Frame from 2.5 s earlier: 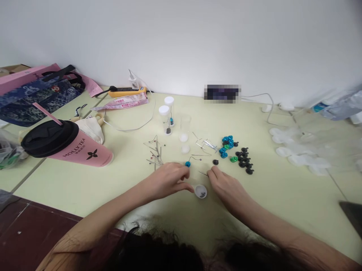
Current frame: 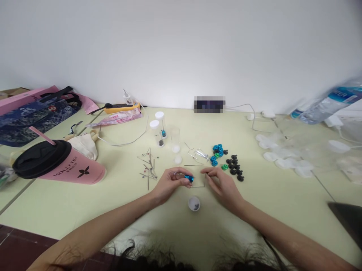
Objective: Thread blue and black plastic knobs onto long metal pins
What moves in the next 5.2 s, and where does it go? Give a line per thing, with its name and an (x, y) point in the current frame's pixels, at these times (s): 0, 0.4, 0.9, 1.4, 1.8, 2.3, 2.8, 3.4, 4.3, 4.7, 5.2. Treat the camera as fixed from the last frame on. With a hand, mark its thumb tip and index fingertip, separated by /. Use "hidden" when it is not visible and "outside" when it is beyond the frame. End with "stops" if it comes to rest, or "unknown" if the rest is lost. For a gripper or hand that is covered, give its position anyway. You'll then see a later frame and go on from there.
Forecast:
blue knob: (189, 178) (191, 168) (191, 168) (191, 169) (191, 170) (191, 171) (191, 171) (192, 173) (191, 172) (189, 168) (189, 169)
black knob: hidden (204, 164) (203, 168) (200, 173) (199, 173) (200, 174) (199, 173) (200, 176) (198, 173) (197, 169) (197, 170)
long metal pin: (193, 165) (190, 165) (189, 165) (187, 168) (186, 170) (187, 170) (187, 171) (187, 173) (186, 172) (185, 167) (185, 169)
left hand: (191, 179)/(192, 175) (193, 168)/(192, 166) (192, 169)/(192, 166) (193, 173)/(192, 168) (194, 175)/(192, 168) (195, 176)/(193, 169) (196, 178)/(194, 171) (197, 179)/(195, 173) (196, 178)/(193, 171) (194, 173)/(191, 167) (195, 174)/(192, 168)
right hand: (208, 175)/(207, 177) (208, 164)/(200, 161) (205, 170)/(200, 166) (203, 175)/(200, 172) (203, 175)/(199, 170) (203, 176)/(199, 171) (202, 177)/(200, 173) (203, 176)/(201, 176) (202, 174)/(197, 173) (203, 172)/(197, 171) (200, 174)/(196, 169)

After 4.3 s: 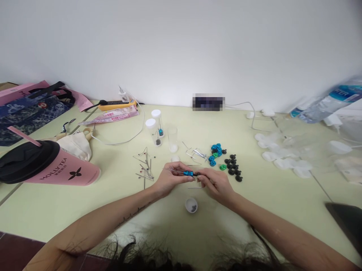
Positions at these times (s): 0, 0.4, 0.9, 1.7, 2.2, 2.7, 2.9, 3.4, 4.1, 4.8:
left hand: (193, 180)/(191, 173) (192, 174)/(189, 168) (193, 176)/(190, 169) (191, 173)/(189, 167) stops
right hand: (200, 176)/(195, 175) (201, 173)/(195, 172) (198, 175)/(194, 170) (204, 173)/(194, 166) stops

